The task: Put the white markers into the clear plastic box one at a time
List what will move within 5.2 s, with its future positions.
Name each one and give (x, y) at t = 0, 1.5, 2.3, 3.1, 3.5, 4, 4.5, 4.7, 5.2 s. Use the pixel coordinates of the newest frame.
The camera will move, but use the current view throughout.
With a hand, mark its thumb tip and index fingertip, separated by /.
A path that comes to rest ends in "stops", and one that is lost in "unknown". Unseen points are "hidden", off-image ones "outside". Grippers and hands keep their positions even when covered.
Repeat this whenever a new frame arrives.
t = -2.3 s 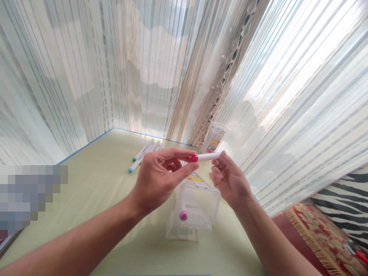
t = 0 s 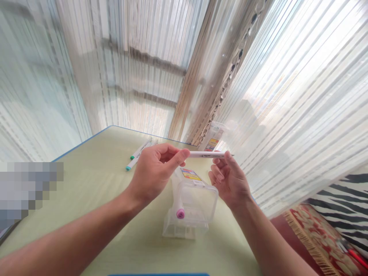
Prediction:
white marker with red end and gray tip: (207, 154) (207, 155) (200, 150) (196, 150) (199, 152) (201, 153) stops
left hand: (190, 156)/(186, 160) (195, 168)/(192, 155) (183, 147)/(181, 145) (174, 150)/(177, 148) (177, 150)/(178, 148) (179, 151)/(180, 150) (181, 152)/(181, 150) (181, 153)/(182, 150) (184, 155)/(183, 153)
right hand: (227, 151)/(218, 155) (223, 151)/(220, 158) (214, 159)/(212, 154) (210, 162)/(207, 159) (211, 161)/(207, 161) (212, 161)/(209, 162) (216, 157)/(210, 165) stops

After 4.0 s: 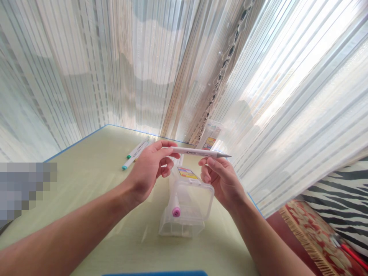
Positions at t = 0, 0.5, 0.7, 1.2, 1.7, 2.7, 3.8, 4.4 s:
left hand: (175, 150)/(176, 148) (177, 151)/(177, 149) (177, 152)/(178, 149) (180, 154)/(180, 151) (181, 155)/(181, 152) (180, 157)/(181, 154) stops
right hand: (208, 160)/(205, 161) (212, 156)/(207, 164) stops

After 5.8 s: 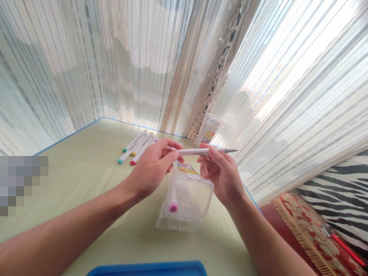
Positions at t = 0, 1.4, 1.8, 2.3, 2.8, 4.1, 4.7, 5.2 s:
right hand: (210, 148)/(201, 147) (211, 148)/(201, 148) (211, 148)/(201, 149) (211, 148)/(201, 149) (210, 148)/(201, 149) (211, 148)/(201, 149) (215, 145)/(204, 146) (220, 143)/(206, 144)

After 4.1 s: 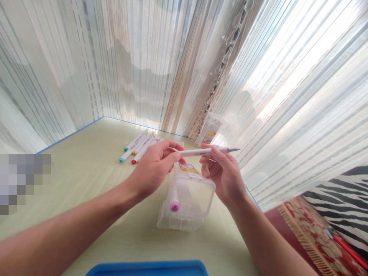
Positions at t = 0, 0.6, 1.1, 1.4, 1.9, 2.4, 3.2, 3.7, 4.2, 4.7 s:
white marker with red end and gray tip: (202, 152) (201, 149) (201, 148) (199, 146) (199, 146) (200, 146) (197, 144) stops
left hand: (183, 153)/(184, 152) (182, 149)/(184, 151) (181, 147)/(183, 149) (175, 143)/(179, 148) (179, 146)/(180, 148) (178, 143)/(181, 147) (172, 142)/(178, 142) (174, 142)/(177, 145) (177, 143)/(180, 147) (176, 145)/(179, 146)
right hand: (212, 148)/(202, 148) (217, 145)/(206, 145) (221, 142)/(208, 144) (222, 142)/(211, 144) (218, 144)/(211, 143) (220, 143)/(212, 149) (219, 143)/(210, 143) (216, 145)/(210, 145) (215, 147)/(210, 143) (216, 144)/(208, 144)

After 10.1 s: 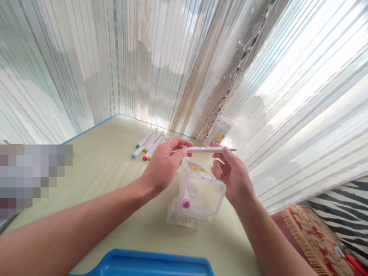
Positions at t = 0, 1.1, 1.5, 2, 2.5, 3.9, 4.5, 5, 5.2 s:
white marker with red end and gray tip: (208, 150) (210, 150) (209, 147) (210, 150) (213, 155) (213, 147) (210, 149) (212, 149) (213, 151)
left hand: (188, 150)/(193, 148) (203, 157)/(201, 148) (192, 146)/(192, 147) (194, 150)/(193, 150) (201, 159)/(197, 158) (194, 149)/(194, 142) (197, 154)/(196, 148) (196, 152)/(194, 148) (200, 160)/(198, 154)
right hand: (226, 147)/(216, 148) (224, 146)/(217, 149) (226, 147)/(217, 147) (219, 151)/(214, 149) (206, 158)/(206, 155) (227, 145)/(219, 152) (226, 145)/(219, 153) (221, 148)/(216, 151) (213, 152)/(211, 155)

